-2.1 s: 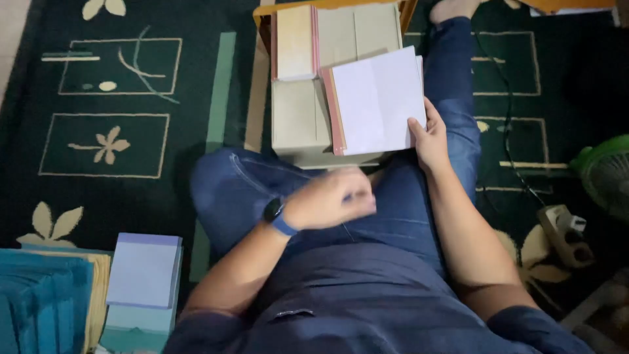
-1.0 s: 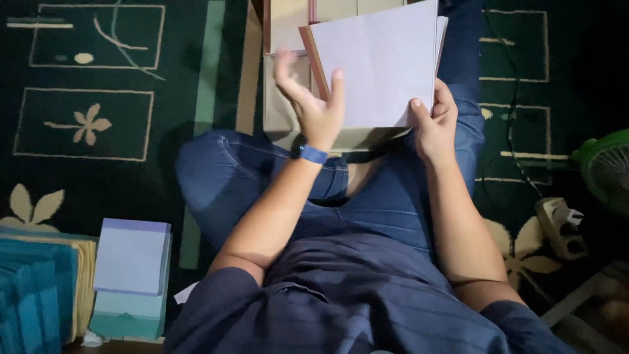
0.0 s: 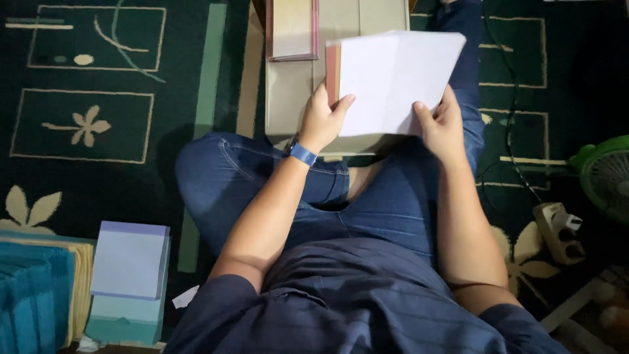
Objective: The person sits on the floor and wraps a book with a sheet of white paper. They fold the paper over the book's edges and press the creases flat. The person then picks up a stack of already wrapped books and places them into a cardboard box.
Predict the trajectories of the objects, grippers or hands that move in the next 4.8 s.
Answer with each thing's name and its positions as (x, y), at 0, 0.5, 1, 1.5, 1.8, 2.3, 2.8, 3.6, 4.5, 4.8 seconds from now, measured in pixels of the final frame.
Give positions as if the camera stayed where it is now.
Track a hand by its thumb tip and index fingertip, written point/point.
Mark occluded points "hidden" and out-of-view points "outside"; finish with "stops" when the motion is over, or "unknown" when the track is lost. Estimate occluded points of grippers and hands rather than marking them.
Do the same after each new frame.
stack of white sheets with red edge: (391, 84) (381, 92) (379, 96) (387, 96) stops
cream and white folding sheet with red edge: hidden hidden (384, 94) (372, 91) (371, 89) (359, 94) (358, 98) (356, 97) stops
left hand: (353, 96)/(336, 75) (385, 107)/(388, 80) (384, 106)/(382, 81) (380, 90)/(376, 88) (373, 89)/(379, 77) (372, 97)/(369, 72) (367, 96)/(362, 70) (360, 97)/(359, 69) (380, 99)/(391, 75) (386, 79)/(384, 49)
right hand: (417, 96)/(426, 80) (412, 96)/(426, 80) (421, 102)/(432, 89) (408, 104)/(386, 92) (378, 120)/(376, 104) (385, 126)/(377, 112) (379, 110)/(375, 85) (370, 101)/(370, 74) (383, 116)/(389, 88) (386, 119)/(388, 88)

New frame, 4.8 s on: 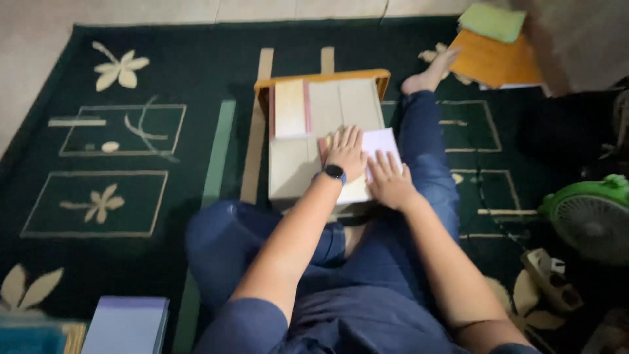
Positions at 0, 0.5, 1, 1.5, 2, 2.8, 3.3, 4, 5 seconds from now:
cream and white folding sheet with red edge: (343, 165) (342, 167) (339, 180) (337, 183) (299, 175) (288, 174) stops
cream and white folding sheet with red edge: hidden hidden hidden hidden hidden hidden (362, 166) (361, 160) (342, 166)
left hand: (365, 153)/(361, 131) (367, 180)/(364, 156) (359, 218)/(358, 173) (352, 217)/(352, 182) (296, 200)/(311, 178) (359, 169)/(358, 151) (363, 169)/(364, 148) (361, 162)/(364, 152) (345, 165)/(330, 124)
right hand: (370, 184)/(368, 159) (369, 182)/(367, 160) (371, 183)/(366, 161) (357, 180)/(360, 157) (356, 158)/(373, 139) (358, 157)/(374, 139) (365, 160)/(382, 142) (368, 175)/(373, 155) (364, 177)/(362, 162)

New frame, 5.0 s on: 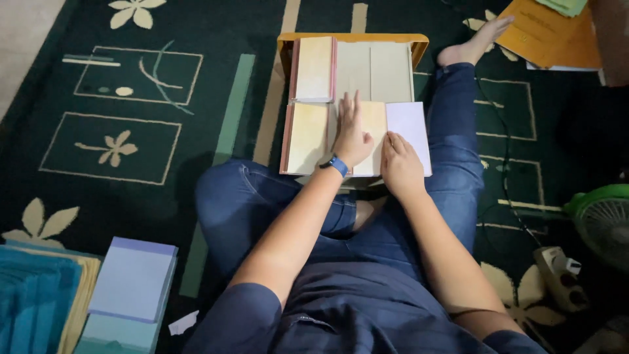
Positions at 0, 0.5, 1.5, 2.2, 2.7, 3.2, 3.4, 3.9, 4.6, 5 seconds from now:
cream and white folding sheet with red edge: (364, 138) (364, 141) (361, 142) (359, 140) (360, 140) (361, 138) (360, 140) (359, 140) (316, 140) (303, 138)
left hand: (367, 138)/(357, 91) (376, 137)/(376, 120) (370, 135)/(367, 114) (370, 135)/(366, 113) (371, 135)/(367, 114) (368, 135)/(368, 113) (368, 138)/(367, 115) (367, 136)/(368, 115) (324, 167)/(335, 145) (328, 171)/(322, 146)
right hand: (386, 152)/(385, 136) (381, 139)/(379, 117) (372, 136)/(376, 117) (373, 136)/(376, 116) (373, 138)/(377, 117) (383, 150)/(386, 126) (379, 141)/(379, 118) (388, 147)/(390, 125) (404, 146)/(406, 124) (403, 146)/(409, 127)

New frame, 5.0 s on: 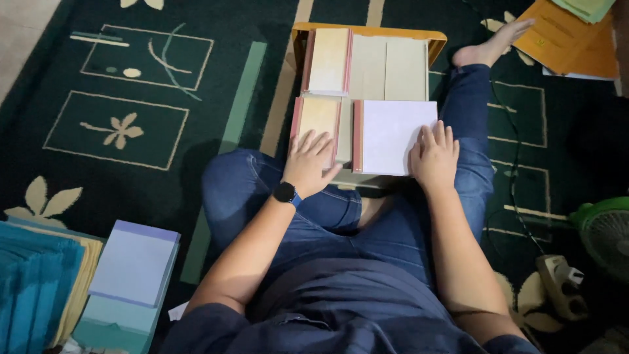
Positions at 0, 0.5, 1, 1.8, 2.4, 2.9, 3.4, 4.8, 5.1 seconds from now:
cream and white folding sheet with red edge: hidden hidden (400, 141) (396, 133) (392, 134) (385, 132) (375, 138) stops
left hand: (339, 167)/(334, 142) (356, 163)/(354, 145) (400, 153)/(402, 131) (409, 131)/(400, 131) (405, 120)/(402, 132) (391, 139)/(386, 137) (390, 140)/(391, 121) (383, 139)/(381, 116) (383, 138)/(380, 115)
right hand: (417, 147)/(424, 127) (474, 131)/(498, 107) (459, 107)/(497, 81) (404, 152)/(404, 133) (405, 151)/(399, 138) (395, 160)/(395, 143) (396, 157)/(394, 143) (396, 141)/(390, 116) (390, 133)/(391, 109)

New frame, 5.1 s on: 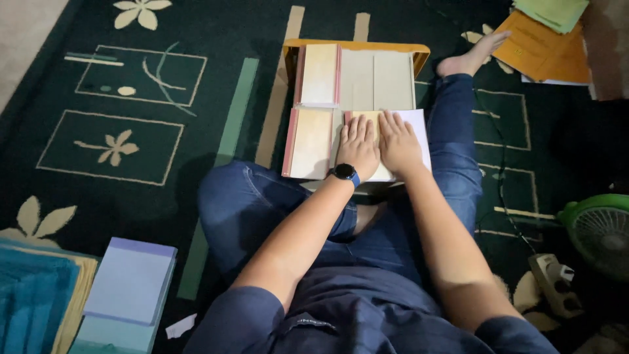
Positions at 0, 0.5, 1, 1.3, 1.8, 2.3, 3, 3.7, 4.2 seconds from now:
cream and white folding sheet with red edge: (366, 145) (364, 145) (367, 144) (368, 147) (306, 143) stops
left hand: (374, 143)/(371, 121) (373, 142)/(370, 122) (394, 162)/(392, 140) (387, 185)/(393, 153) (313, 160)/(319, 143) (351, 173)/(334, 144) (394, 155)/(389, 129) (396, 151)/(390, 136) (393, 133)/(390, 137)
right hand: (381, 139)/(380, 116) (374, 134)/(379, 113) (400, 153)/(409, 133) (409, 152)/(412, 133) (411, 152)/(414, 133) (408, 151)/(415, 132) (408, 153)/(414, 133) (404, 162)/(423, 133) (372, 167)/(385, 138)

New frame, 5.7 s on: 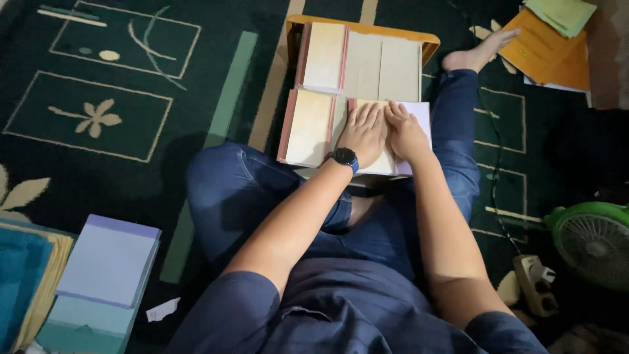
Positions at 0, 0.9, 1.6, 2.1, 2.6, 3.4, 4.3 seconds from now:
cream and white folding sheet with red edge: (371, 136) (367, 135) (368, 136) (368, 136) (368, 134) (354, 143) (316, 127)
left hand: (381, 134)/(382, 110) (378, 130)/(379, 108) (375, 130)/(378, 108) (376, 131)/(378, 109) (376, 132)/(382, 111) (365, 172)/(379, 150) (360, 169)/(353, 130)
right hand: (394, 125)/(384, 106) (384, 143)/(384, 120) (382, 135)/(386, 114) (380, 137)/(384, 115) (401, 137)/(406, 114) (410, 137)/(413, 116) (414, 138)/(416, 118)

